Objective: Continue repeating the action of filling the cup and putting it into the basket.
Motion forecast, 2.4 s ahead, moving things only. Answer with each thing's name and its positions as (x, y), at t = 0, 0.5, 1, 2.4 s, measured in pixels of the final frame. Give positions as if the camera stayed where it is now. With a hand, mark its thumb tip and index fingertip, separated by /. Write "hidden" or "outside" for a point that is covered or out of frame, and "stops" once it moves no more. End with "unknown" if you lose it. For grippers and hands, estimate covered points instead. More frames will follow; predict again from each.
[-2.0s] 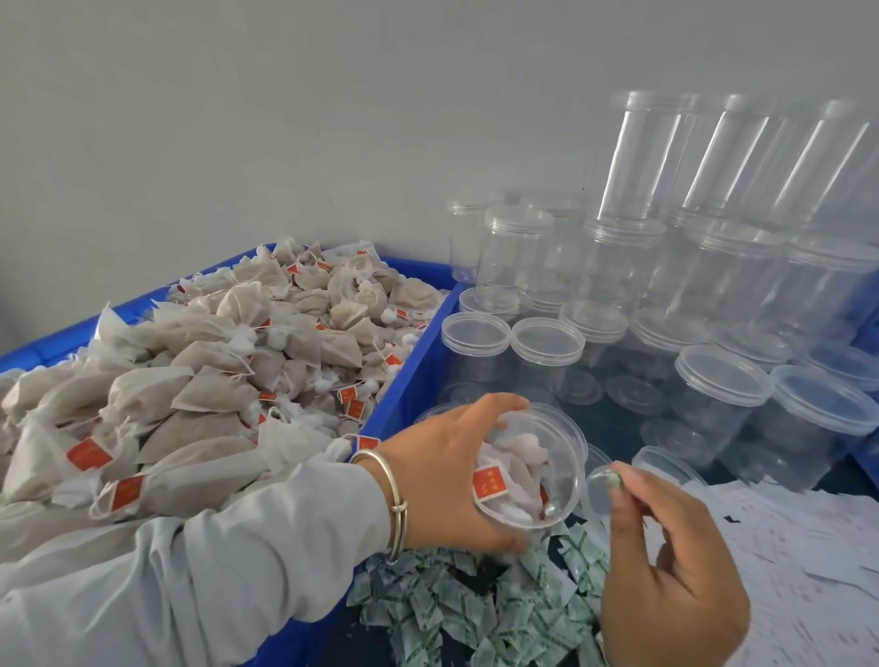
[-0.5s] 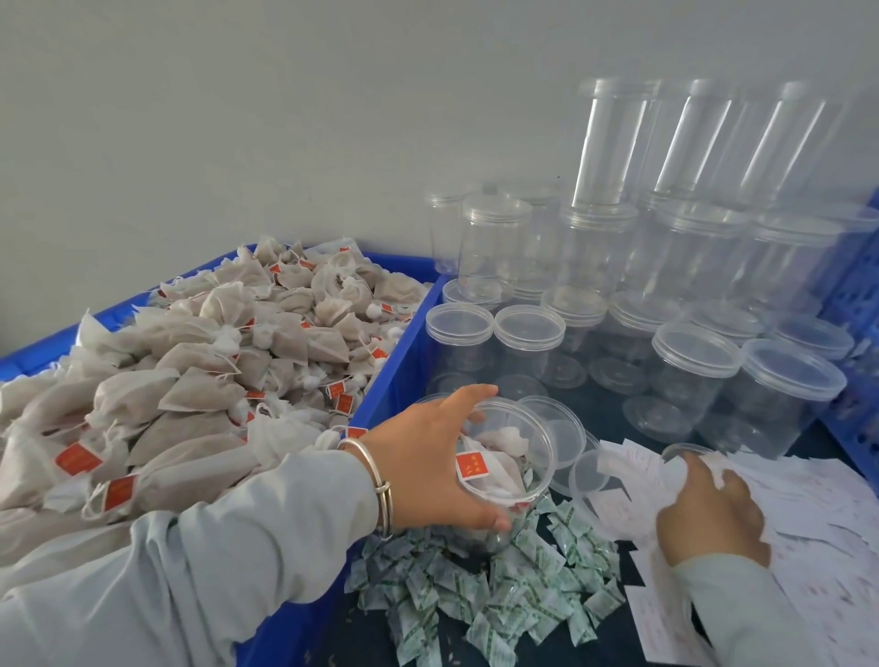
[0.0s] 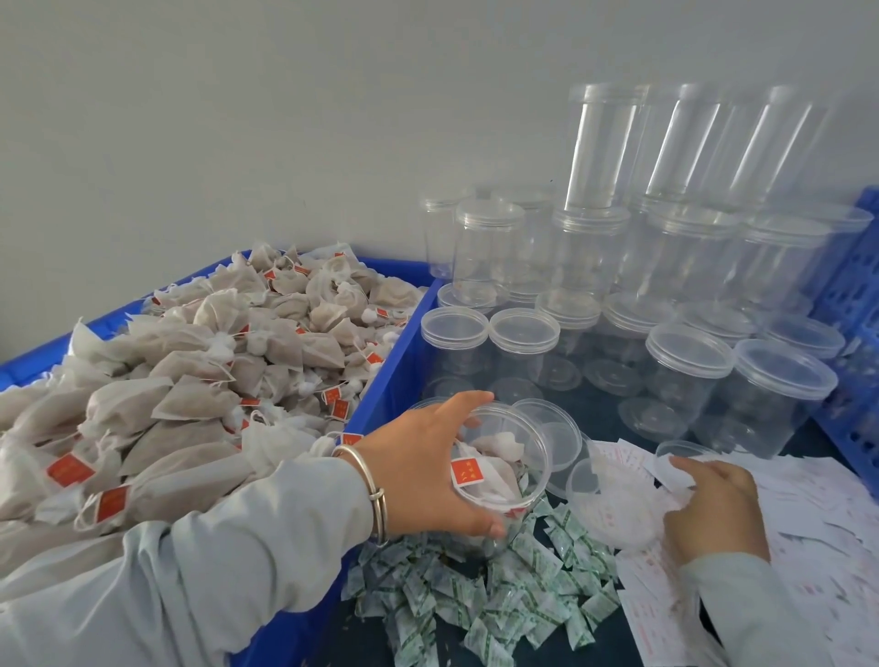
white paper slip with red print: (673, 474) (677, 466) (698, 466) hidden
right hand: (690, 515)/(681, 461) (709, 482)/(693, 447) (739, 459)/(728, 448) (534, 477)/(510, 479)

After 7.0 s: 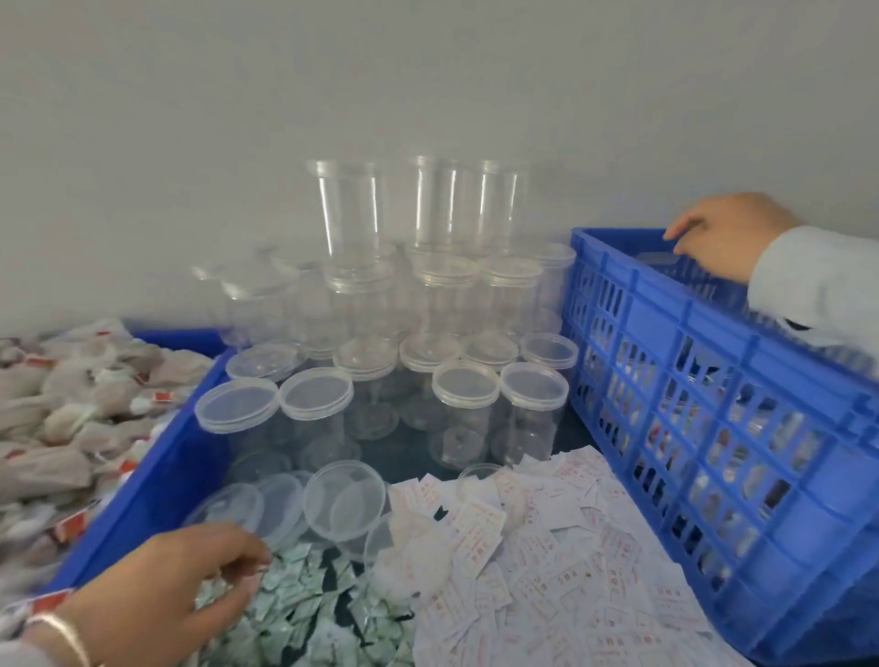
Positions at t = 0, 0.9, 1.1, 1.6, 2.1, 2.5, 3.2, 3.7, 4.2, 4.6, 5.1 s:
clear plastic jar: (505, 304) (519, 299) (527, 285) (313, 571) (315, 583) (329, 578) (452, 471) outside (340, 544) (377, 522) (354, 534)
clear plastic lid: (510, 268) (521, 266) (534, 241) (271, 527) (254, 584) (283, 562) (251, 561) (243, 514) (315, 511) (371, 509) (371, 509)

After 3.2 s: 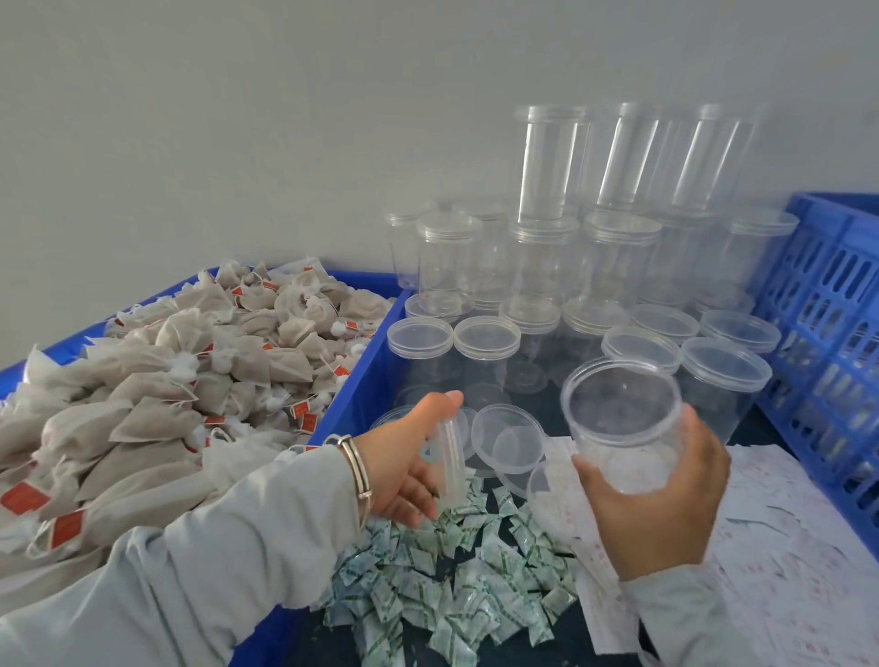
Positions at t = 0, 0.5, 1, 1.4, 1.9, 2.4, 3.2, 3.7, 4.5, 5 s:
clear plastic jar: (625, 433) (455, 553) (519, 471) (539, 464) (533, 465) (465, 474) (452, 499) (453, 499) (468, 486) (450, 499)
clear plastic lid: (450, 462) (445, 422) (509, 433) (563, 443) stops
tea bag with red tag: hidden hidden hidden hidden hidden hidden (323, 354) (420, 386) (452, 507) (439, 522)
left hand: (477, 399)/(448, 442) (458, 421)/(455, 414) (447, 405)/(445, 386) (446, 408)/(448, 394) (365, 343)/(374, 326) (321, 417)/(326, 398) (310, 346)/(308, 354) (415, 379)/(429, 350) (312, 352)/(320, 341) (329, 416)/(333, 398)
right hand: (569, 465)/(674, 404) (426, 618)/(459, 462) (478, 525)/(536, 429) (498, 495)/(575, 427) (475, 535)/(542, 423) (409, 564)/(481, 434) (404, 589)/(466, 457) (407, 568)/(468, 449) (420, 564)/(492, 438) (410, 585)/(467, 452)

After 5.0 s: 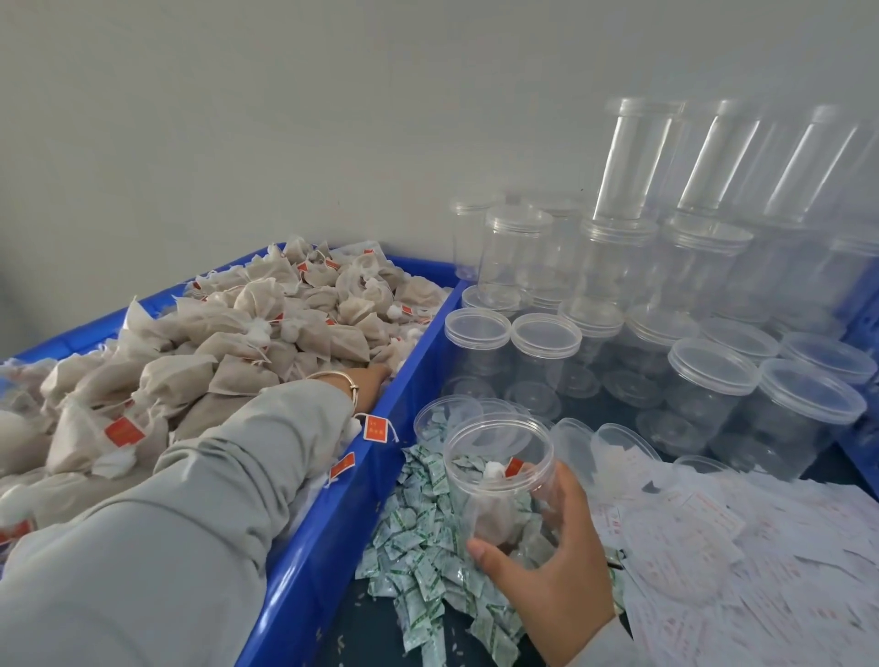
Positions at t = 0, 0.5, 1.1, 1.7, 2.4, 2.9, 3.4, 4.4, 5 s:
tea bag with red tag: hidden hidden (430, 326) (506, 473) (509, 549) (508, 550) (508, 552) (514, 548) hidden
tea bag with red tag: hidden hidden hidden hidden hidden hidden hidden (536, 480) (529, 514)
left hand: (383, 396)/(386, 379) (351, 394)/(347, 386) (402, 302)/(407, 307) (495, 422)/(523, 435) (394, 325)/(414, 327) unknown

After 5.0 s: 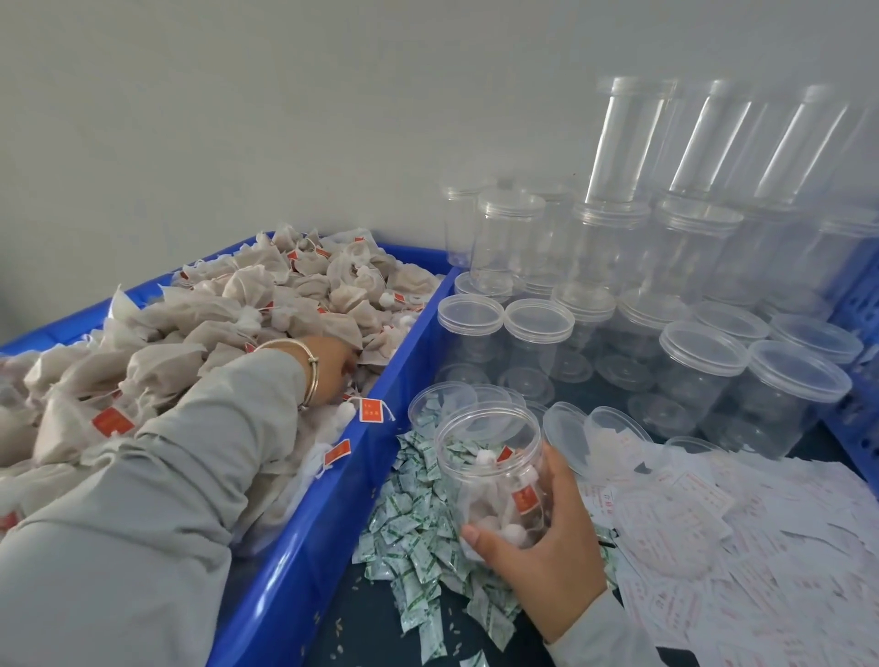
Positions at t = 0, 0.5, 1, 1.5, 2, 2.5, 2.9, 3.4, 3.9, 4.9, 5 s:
clear plastic jar: (492, 479) (491, 478) (491, 478) (493, 479) (488, 479) (487, 478) (485, 478) (487, 478) (488, 480) (496, 402) (500, 405)
tea bag with red tag: hidden hidden (355, 340) (483, 420) (492, 486) (492, 485) (492, 485) (493, 486) hidden hidden hidden
tea bag with red tag: hidden hidden hidden hidden hidden hidden hidden (443, 388) (491, 470) (506, 391) (508, 394)
left hand: (348, 377)/(354, 369) (343, 398)/(342, 389) (359, 306)/(368, 307) (469, 386)/(494, 380) (400, 340)/(420, 349) (356, 394)/(356, 383) (369, 369)/(359, 372) (450, 350)/(450, 361) (484, 390)/(500, 384) (524, 431)/(482, 348) (529, 436)/(486, 353)
right hand: (450, 549)/(514, 435) (449, 549)/(513, 437) (449, 551)/(512, 436) (454, 550)/(511, 437) (449, 547)/(513, 450) (451, 550)/(514, 444) (451, 554)/(507, 442) (450, 550)/(511, 445) (449, 546)/(515, 447) (491, 517)/(481, 491) (499, 509)/(484, 486)

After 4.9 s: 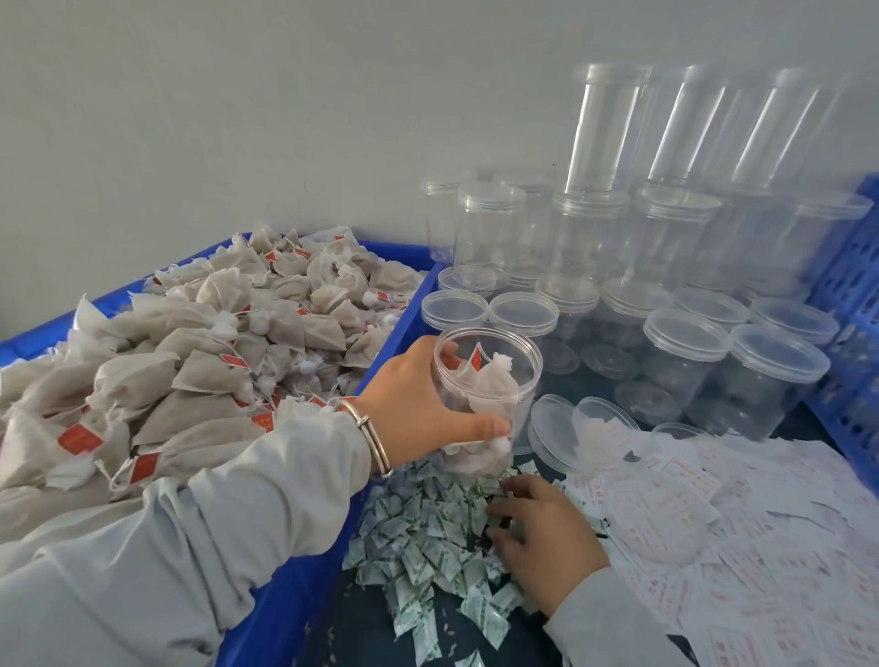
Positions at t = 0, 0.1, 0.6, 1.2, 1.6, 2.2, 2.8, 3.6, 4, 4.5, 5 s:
clear plastic jar: (482, 399) (485, 401) (485, 403) (494, 458) (497, 461) (496, 458) (499, 464) stops
tea bag with red tag: (492, 386) (494, 390) (492, 396) (508, 460) (506, 462) (509, 462) (513, 465) (513, 465) (512, 465) hidden hidden
green and white desiccant packet: hidden hidden (504, 490) (612, 458) (523, 462) hidden hidden hidden hidden hidden hidden
white paper slip with red print: hidden hidden hidden hidden hidden hidden (660, 454) (693, 463) (716, 443) (533, 479) (529, 469)
left hand: (511, 427)/(466, 344) (516, 432)/(470, 349) (512, 436)/(471, 355) (510, 511)/(493, 408) (517, 516)/(515, 415) (515, 517)/(512, 398) (517, 523)/(516, 399) (513, 522)/(515, 402) (511, 522)/(514, 400) (514, 521)/(526, 404) (516, 526)/(530, 406)
right hand: (482, 514)/(472, 488) (490, 506)/(474, 482) (510, 490)/(499, 465) (615, 444)/(634, 408) (532, 452)/(521, 444) (688, 468)/(674, 444) (683, 480)/(668, 453) (723, 446)/(726, 452) (751, 431)/(755, 440) (537, 451)/(544, 457) (546, 445)/(537, 445)

